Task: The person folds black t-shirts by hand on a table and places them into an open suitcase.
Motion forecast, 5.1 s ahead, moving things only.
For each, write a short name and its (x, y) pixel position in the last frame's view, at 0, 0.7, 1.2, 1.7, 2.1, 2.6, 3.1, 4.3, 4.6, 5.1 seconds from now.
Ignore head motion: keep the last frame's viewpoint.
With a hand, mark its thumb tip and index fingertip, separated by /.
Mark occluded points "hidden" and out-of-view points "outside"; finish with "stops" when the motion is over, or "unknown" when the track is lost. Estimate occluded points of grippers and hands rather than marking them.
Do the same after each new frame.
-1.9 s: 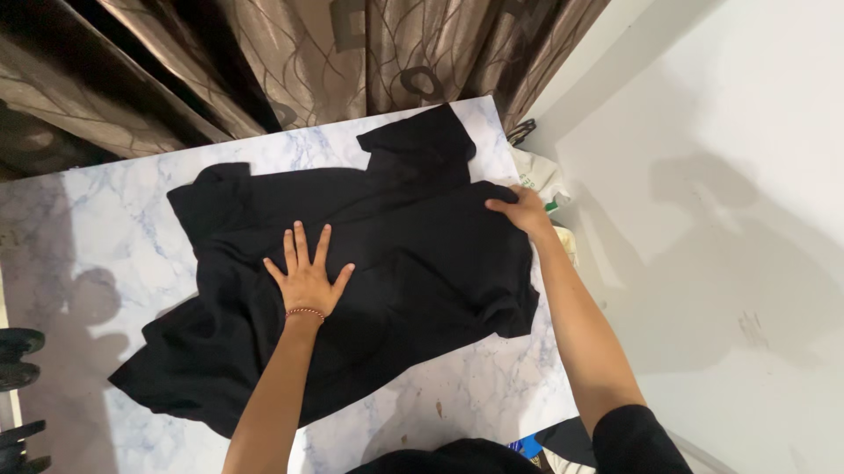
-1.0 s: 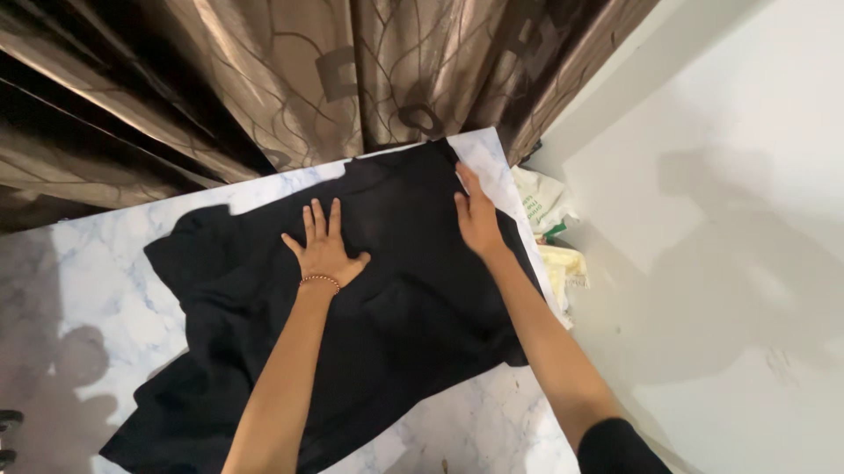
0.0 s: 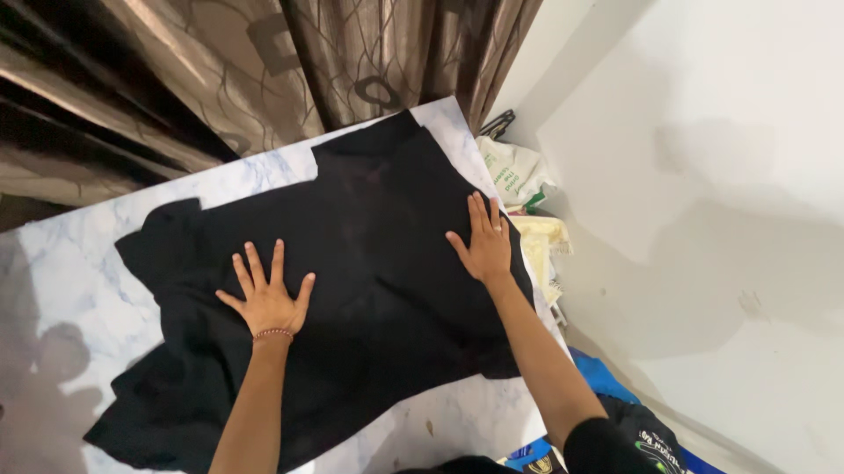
black t-shirt: (330, 287) (313, 284) (295, 289) (301, 288) (299, 287) (304, 302) (296, 295) (290, 293) (287, 297) (279, 303)
left hand: (313, 275)/(279, 242) (307, 254)/(273, 218) (341, 297)/(337, 292) (363, 335)/(351, 306) (350, 309)/(326, 273) (338, 280)/(312, 246) (374, 332)/(345, 293) (426, 399)/(413, 362) (435, 396)/(411, 343) (350, 379)/(321, 343)
right hand: (447, 234)/(471, 198) (376, 239)/(383, 199) (403, 331)/(398, 311) (458, 317)/(450, 316) (428, 256)/(432, 226) (414, 233)/(416, 197) (406, 315)/(405, 280) (460, 312)/(478, 302) (481, 302)/(497, 286) (406, 357)/(408, 320)

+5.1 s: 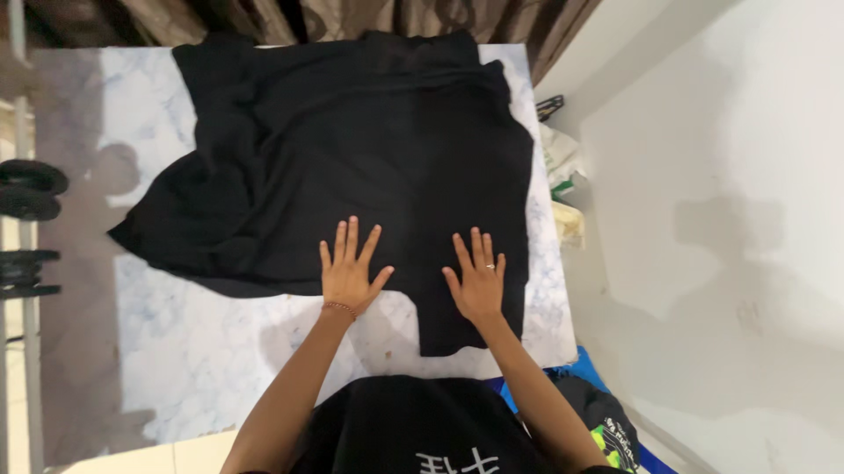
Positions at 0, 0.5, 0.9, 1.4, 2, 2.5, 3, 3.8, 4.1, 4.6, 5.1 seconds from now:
black t-shirt: (350, 178) (349, 180) (348, 191) (327, 196) (295, 190) (285, 195) (249, 184) (269, 193) (289, 196) (321, 202) (308, 188)
left hand: (390, 268)/(375, 226) (312, 279)/(277, 242) (273, 251)/(264, 247) (171, 246)/(149, 230) (119, 314)/(94, 301) (171, 304)/(144, 292) (147, 315)/(84, 320) (185, 269)/(131, 246) (205, 266)/(149, 239) (359, 292)/(334, 247) (384, 319)/(375, 269)
right hand: (444, 267)/(457, 235) (454, 267)/(463, 236) (369, 226)/(370, 199) (197, 173)/(172, 167) (102, 220)/(71, 205) (128, 156)/(111, 150) (114, 133)/(56, 112) (232, 226)/(227, 181) (325, 227)/(337, 186) (469, 258)/(499, 234) (495, 298)/(522, 276)

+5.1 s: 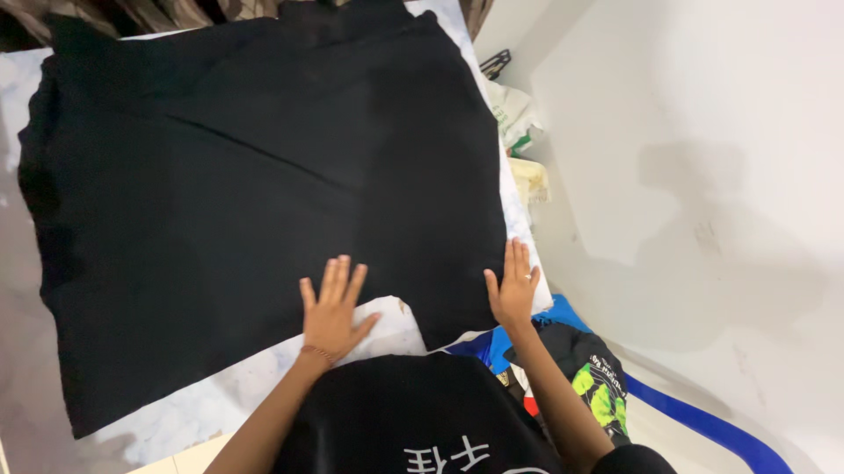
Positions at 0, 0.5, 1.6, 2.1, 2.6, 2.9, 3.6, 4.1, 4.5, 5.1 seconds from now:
black t-shirt: (270, 191) (282, 193) (291, 173) (286, 156) (295, 162) (297, 154) (298, 156) (304, 165) (312, 196) (307, 170)
left hand: (378, 312)/(360, 263) (404, 291)/(407, 284) (366, 158)/(361, 167) (356, 184)/(335, 181) (359, 199)/(331, 195) (328, 194)/(314, 188) (303, 231)/(286, 227) (367, 210)/(360, 181) (390, 162)/(390, 160) (371, 229)/(377, 222)
right hand: (486, 269)/(510, 241) (502, 279)/(512, 279) (463, 95)/(448, 83) (490, 137)/(501, 135) (498, 153)/(511, 156) (511, 161)/(523, 169) (508, 176)/(522, 182) (494, 143)/(494, 119) (455, 110)/(441, 97) (483, 223)/(471, 212)

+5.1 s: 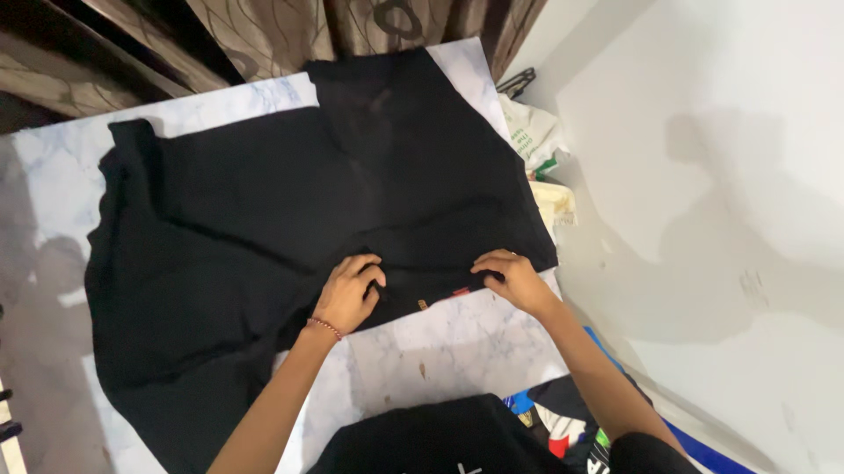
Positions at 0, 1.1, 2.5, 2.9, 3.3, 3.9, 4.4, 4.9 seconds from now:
black t-shirt: (306, 230) (316, 244) (278, 246) (245, 241) (269, 231) (269, 237) (258, 246) (280, 259)
left hand: (372, 288)/(378, 281) (424, 278)/(411, 235) (226, 446)/(198, 425) (72, 397)/(61, 390) (71, 332)/(16, 336) (59, 384)/(49, 381) (75, 417)/(59, 420) (96, 433)/(85, 416)
right hand: (489, 278)/(476, 267) (422, 263)/(430, 225) (237, 393)/(190, 364) (209, 344)/(212, 326) (207, 262)/(219, 257) (213, 263)/(225, 251) (162, 295)/(154, 279) (67, 317)/(41, 309)

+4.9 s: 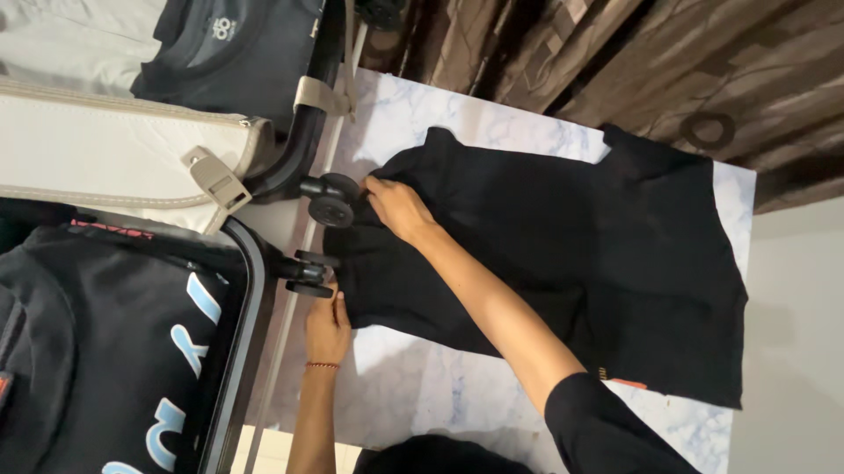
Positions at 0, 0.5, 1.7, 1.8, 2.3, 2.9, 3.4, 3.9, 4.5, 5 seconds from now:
black t-shirt: (541, 261) (537, 255) (522, 250) (516, 248) (513, 247) (518, 245) (519, 252) (519, 253) (526, 256) (534, 264)
left hand: (340, 294)/(336, 277) (337, 274)/(327, 277) (393, 301)/(370, 268) (389, 287)/(366, 254) (374, 252)/(351, 218) (488, 299)/(479, 262) (480, 283)/(483, 256) (472, 263)/(470, 258) (497, 305)/(486, 263) (569, 356)/(568, 303)
right hand: (374, 204)/(365, 188) (350, 228)/(354, 212) (393, 281)/(389, 247) (411, 268)/(404, 244) (452, 244)/(449, 226) (556, 295)/(560, 275) (528, 285)/(526, 270) (541, 276)/(541, 273) (538, 313)/(566, 278) (608, 341)/(644, 315)

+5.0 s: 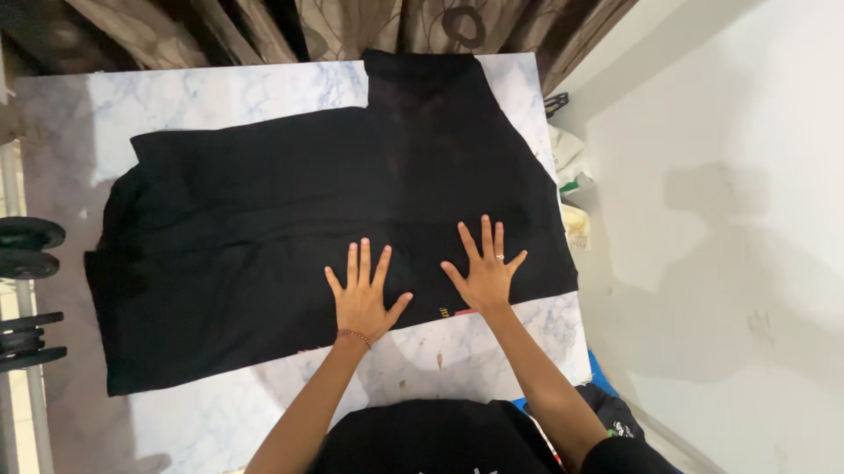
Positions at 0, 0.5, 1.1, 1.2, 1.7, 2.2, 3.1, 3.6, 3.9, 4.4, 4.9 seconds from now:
black t-shirt: (340, 224) (368, 230) (367, 231) (366, 230) (373, 235) (367, 237) (371, 229) (362, 228) (349, 228) (341, 225) (341, 227)
left hand: (410, 294)/(387, 246) (396, 299)/(370, 259) (258, 298)/(199, 279) (254, 298)/(197, 279) (246, 308)/(214, 280) (227, 298)/(174, 278) (255, 316)/(196, 295) (349, 302)/(308, 266) (334, 297)/(289, 262) (322, 299)/(277, 264) (434, 279)/(414, 233)
right hand: (443, 261)/(462, 223) (479, 271)/(498, 234) (466, 271)/(484, 235) (463, 270)/(480, 234) (275, 320)/(262, 278) (272, 331)/(257, 273) (321, 317)/(324, 262) (409, 283)/(428, 242) (465, 255)/(487, 222) (471, 257)/(490, 226) (466, 263)/(487, 229)

